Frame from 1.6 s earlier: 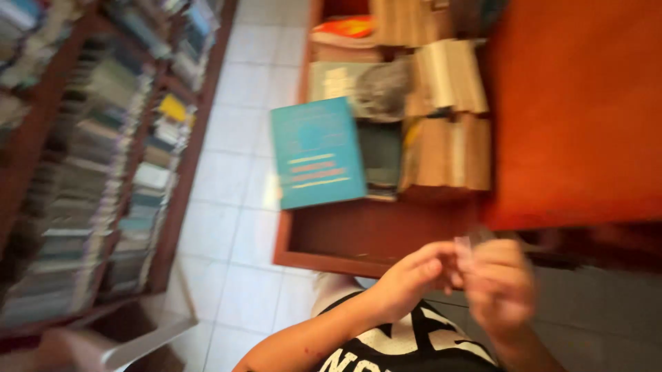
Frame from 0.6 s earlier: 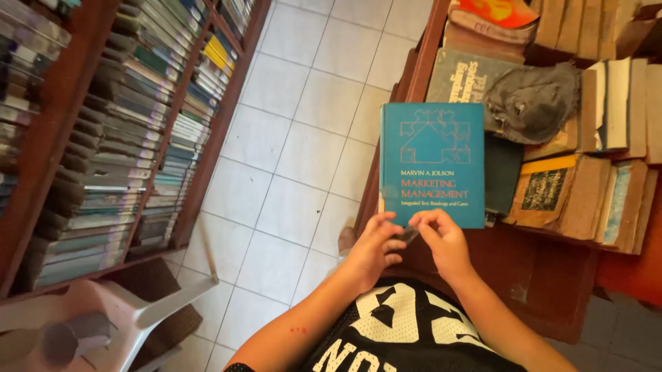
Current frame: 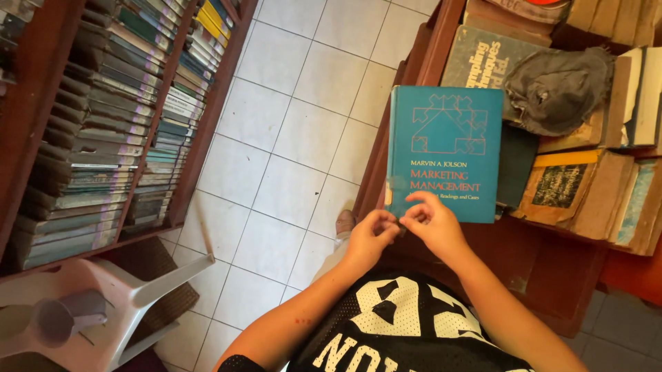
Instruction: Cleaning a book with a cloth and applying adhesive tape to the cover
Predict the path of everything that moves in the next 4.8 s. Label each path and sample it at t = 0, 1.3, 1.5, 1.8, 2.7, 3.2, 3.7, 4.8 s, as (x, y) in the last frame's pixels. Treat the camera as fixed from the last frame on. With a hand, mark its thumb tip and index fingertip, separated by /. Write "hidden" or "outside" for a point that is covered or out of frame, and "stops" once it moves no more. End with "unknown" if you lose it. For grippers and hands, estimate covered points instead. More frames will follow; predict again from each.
small piece of clear tape: (398, 223) (390, 194) stops
left hand: (399, 228)/(397, 221) (384, 204)/(381, 208) (384, 203)/(381, 208) (384, 203)/(381, 207) (387, 204)/(381, 209) (390, 204)/(378, 211) (394, 201)/(388, 178) (386, 185)/(385, 190)
right hand: (405, 222)/(410, 201) (395, 196)/(397, 186) (396, 195)/(400, 187) (395, 195)/(402, 188) (399, 216)/(410, 189) (400, 191)/(416, 186) (401, 189)/(417, 186) (392, 199)/(413, 191)

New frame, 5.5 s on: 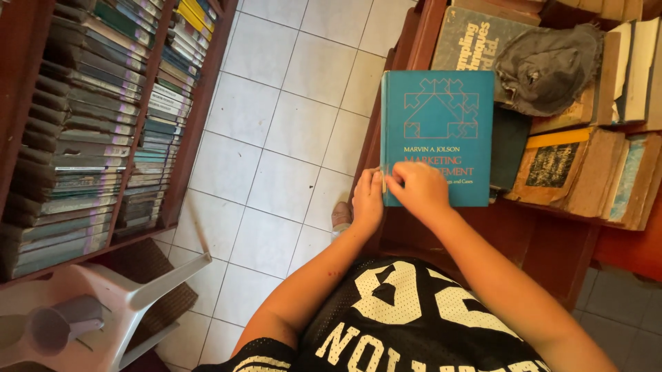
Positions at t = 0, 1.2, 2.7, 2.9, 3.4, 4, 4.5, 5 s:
teal Marketing Management book: (438, 138) (435, 139) (590, 225) stops
left hand: (377, 172)/(382, 176) (354, 189)/(363, 189) outside outside outside outside outside outside
right hand: (387, 180)/(403, 185) (485, 156)/(490, 159) outside outside outside outside outside outside

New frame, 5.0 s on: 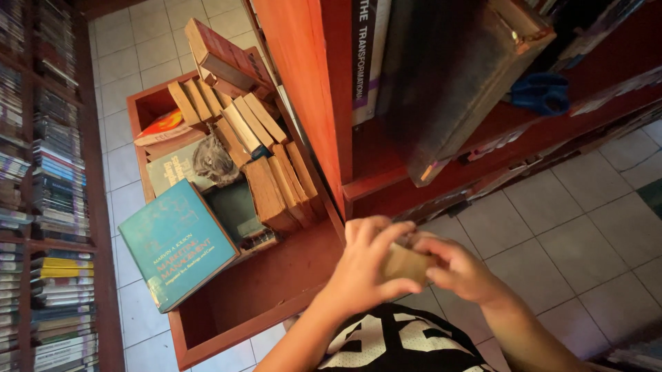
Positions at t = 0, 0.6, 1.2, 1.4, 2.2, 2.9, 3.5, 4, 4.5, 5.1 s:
roll of clear packing tape: (408, 263) (403, 263) (401, 255) (394, 254) (385, 238) (385, 238) (383, 239) (384, 238) (385, 239) (405, 256)
left hand: (416, 290)/(410, 228) (396, 269)/(386, 241) (382, 248)/(384, 222) (367, 243)/(376, 217) (376, 250)/(385, 240) (382, 249)/(387, 241) (382, 249)/(386, 240) (387, 250)/(389, 240) (388, 248)/(390, 240) (407, 247)/(395, 240)
right hand: (425, 274)/(409, 261) (429, 267)/(423, 261) (424, 259)/(409, 250) (425, 262)/(415, 253) (412, 259)/(399, 250) (409, 256)/(400, 256) (403, 259)/(397, 252) (405, 259)/(400, 252) (407, 256)/(397, 247) (423, 266)/(410, 244)

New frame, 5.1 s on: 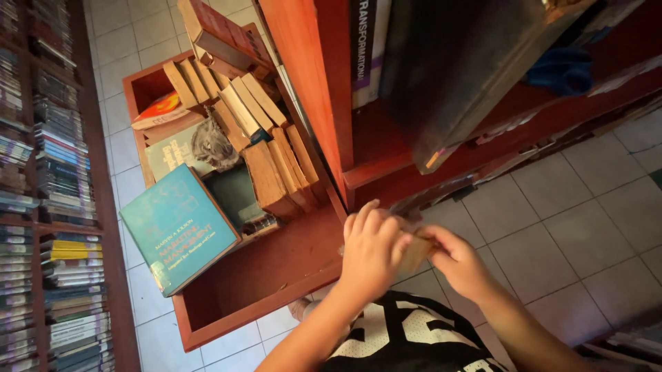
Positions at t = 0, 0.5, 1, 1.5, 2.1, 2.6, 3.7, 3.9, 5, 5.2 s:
roll of clear packing tape: (411, 246) (400, 276) (392, 289) (428, 272) (478, 185) (477, 185) (414, 203) (426, 199) (434, 201) (434, 207)
left hand: (413, 237)/(401, 230) (411, 230)/(409, 240) (398, 262)/(406, 253) (412, 227)/(437, 239) (472, 187)/(473, 184) (471, 186)/(476, 182) (420, 215)/(433, 248) (416, 226)/(410, 232) (441, 215)/(434, 223) (439, 211)/(434, 221)
right hand: (429, 256)/(415, 233) (429, 264)/(424, 257) (427, 275)/(427, 279) (457, 263)/(452, 261) (459, 121)/(467, 116) (456, 121)/(441, 98) (428, 219)/(437, 188) (435, 216)/(438, 195) (553, 123)/(548, 115) (573, 83)/(545, 62)

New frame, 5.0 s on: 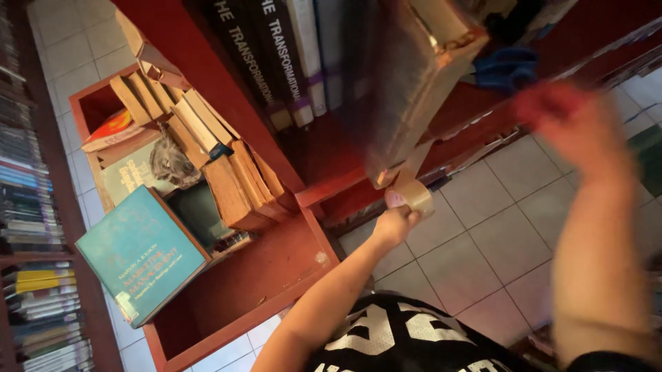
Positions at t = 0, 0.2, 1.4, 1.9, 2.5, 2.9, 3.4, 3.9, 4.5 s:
roll of clear packing tape: (410, 199) (410, 205) (413, 223) (407, 227) (356, 196) stops
blue-handled scissors: (499, 70) (495, 73) (475, 190) (457, 197) (462, 191) (485, 211) (506, 186) (478, 208) (476, 214)
left hand: (417, 212)/(412, 220) (415, 209)/(411, 218) (423, 242)/(421, 242) (417, 249)/(404, 255) (361, 217)/(363, 206) (403, 185)/(388, 168) (408, 189)/(411, 184) (414, 214)/(407, 215) (419, 222)/(408, 227)
right hand: (517, 117)/(512, 108) (535, 74)/(505, 53) (513, 200)/(488, 178) (494, 190)/(475, 187) (489, 226)/(483, 183) (514, 239)/(505, 204) (547, 215)/(535, 181) (511, 227)/(499, 213) (513, 221)/(500, 215)

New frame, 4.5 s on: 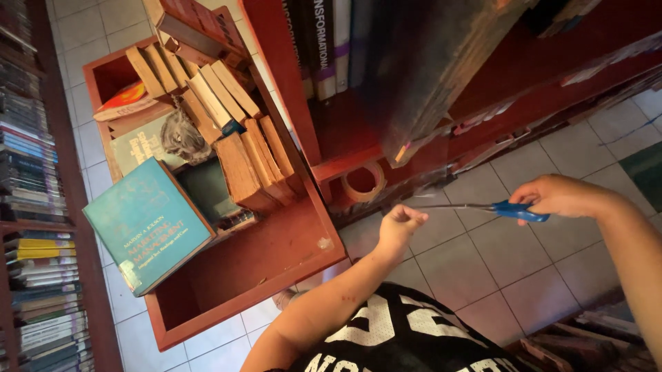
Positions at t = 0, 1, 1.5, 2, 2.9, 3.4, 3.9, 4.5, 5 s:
small piece of clear tape: (424, 207) (257, 261) (83, 267) (107, 244) (109, 222) (102, 221) stops
left hand: (426, 216)/(415, 219) (256, 283)/(258, 263) (84, 308)/(84, 280) (113, 286)/(119, 277) (103, 226)/(97, 221) (104, 223)/(94, 213) (107, 223)/(98, 213) (106, 224)/(97, 214) (98, 225)/(90, 213)

